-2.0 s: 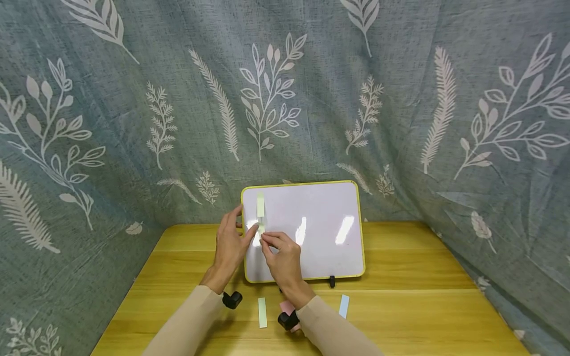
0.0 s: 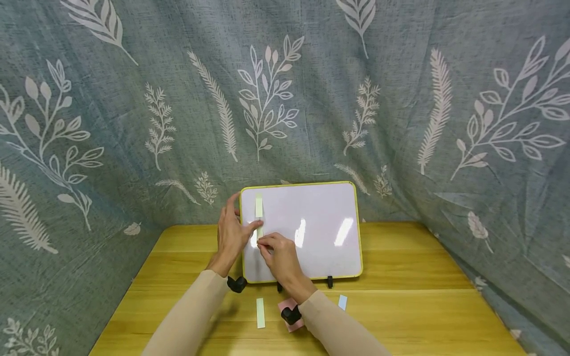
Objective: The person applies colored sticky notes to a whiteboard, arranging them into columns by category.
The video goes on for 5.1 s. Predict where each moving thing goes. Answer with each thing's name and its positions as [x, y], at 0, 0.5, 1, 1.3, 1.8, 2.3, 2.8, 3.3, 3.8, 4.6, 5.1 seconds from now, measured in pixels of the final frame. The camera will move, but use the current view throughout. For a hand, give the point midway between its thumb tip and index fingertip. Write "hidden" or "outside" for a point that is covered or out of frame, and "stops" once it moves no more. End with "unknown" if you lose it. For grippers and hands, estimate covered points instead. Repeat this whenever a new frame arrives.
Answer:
left hand: [259, 205] [257, 204] [256, 204] [256, 206] [256, 211] [256, 223] [259, 238] [260, 257] [263, 294] [264, 310] [265, 310]
right hand: [265, 241] [266, 241] [266, 243] [267, 244] [272, 250] [277, 261] [276, 270] [275, 281] [270, 296] [265, 309] [266, 313]

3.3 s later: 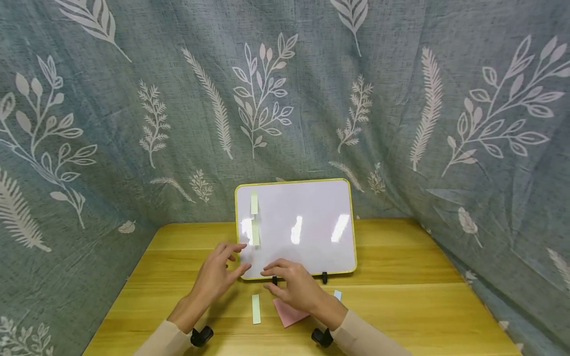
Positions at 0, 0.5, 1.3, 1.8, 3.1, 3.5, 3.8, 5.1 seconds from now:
left hand: [256, 253] [259, 290] [259, 306] [260, 305] stops
right hand: [270, 277] [265, 292] [260, 304] [262, 309] [261, 312] [261, 311] [261, 312] [261, 301]

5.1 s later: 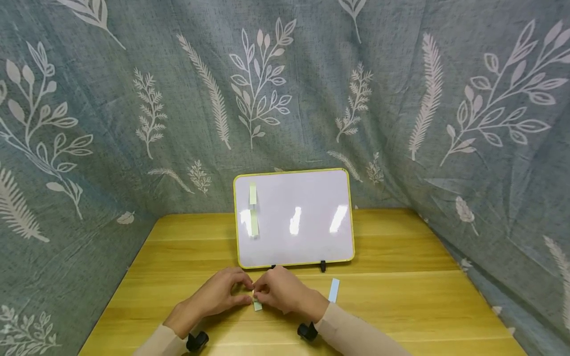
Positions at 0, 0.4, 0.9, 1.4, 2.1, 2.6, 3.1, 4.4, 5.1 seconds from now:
light green sticky strip: [256, 300] [256, 295] [257, 290] [259, 282] [269, 261] [265, 246] [262, 245] [256, 242] [256, 244]
left hand: [262, 290] [262, 290] [263, 290] [264, 288] [265, 286] [265, 285] [258, 264] [249, 227] [251, 226]
right hand: [261, 289] [260, 294] [263, 282] [267, 271] [276, 253] [277, 244] [273, 250] [264, 248] [263, 248]

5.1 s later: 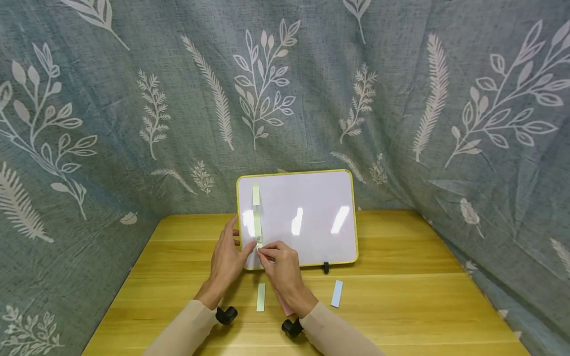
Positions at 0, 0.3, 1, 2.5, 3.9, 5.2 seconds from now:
left hand: [254, 227] [255, 226] [257, 224] [255, 221] [261, 244] [294, 300]
right hand: [266, 249] [265, 250] [266, 255] [268, 259] [292, 268] [298, 295]

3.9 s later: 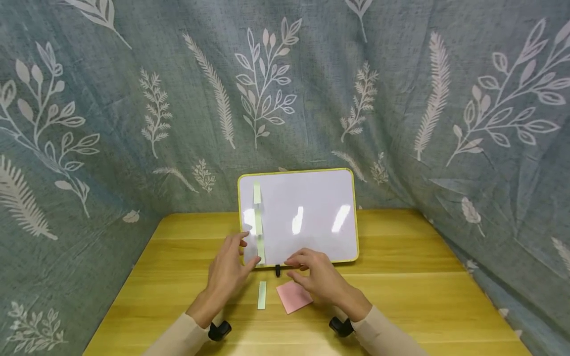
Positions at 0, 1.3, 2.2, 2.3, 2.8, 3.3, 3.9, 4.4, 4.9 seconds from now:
left hand: [262, 243] [295, 298] [294, 297] [294, 297] [293, 296] stops
right hand: [293, 266] [298, 292] [301, 296] [301, 296] [302, 294] [303, 288] [304, 287] [304, 287] [299, 287]

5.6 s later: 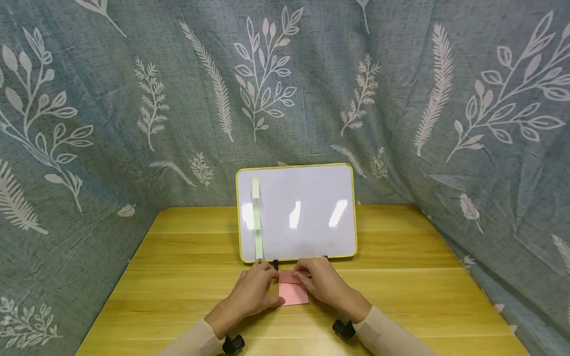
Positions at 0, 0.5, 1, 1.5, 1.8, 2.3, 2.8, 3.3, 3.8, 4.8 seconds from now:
pink square sticky note: [290, 277] [290, 272] [293, 269] [296, 267] [300, 262] [309, 251] [310, 244] [306, 224] [299, 202] [289, 183]
left hand: [288, 287] [288, 285] [289, 284] [288, 282] [289, 282] [291, 286] [291, 288] [292, 289] [291, 266] [273, 180]
right hand: [300, 271] [302, 266] [304, 262] [308, 259] [311, 256] [319, 247] [322, 242] [319, 227] [311, 210] [300, 190]

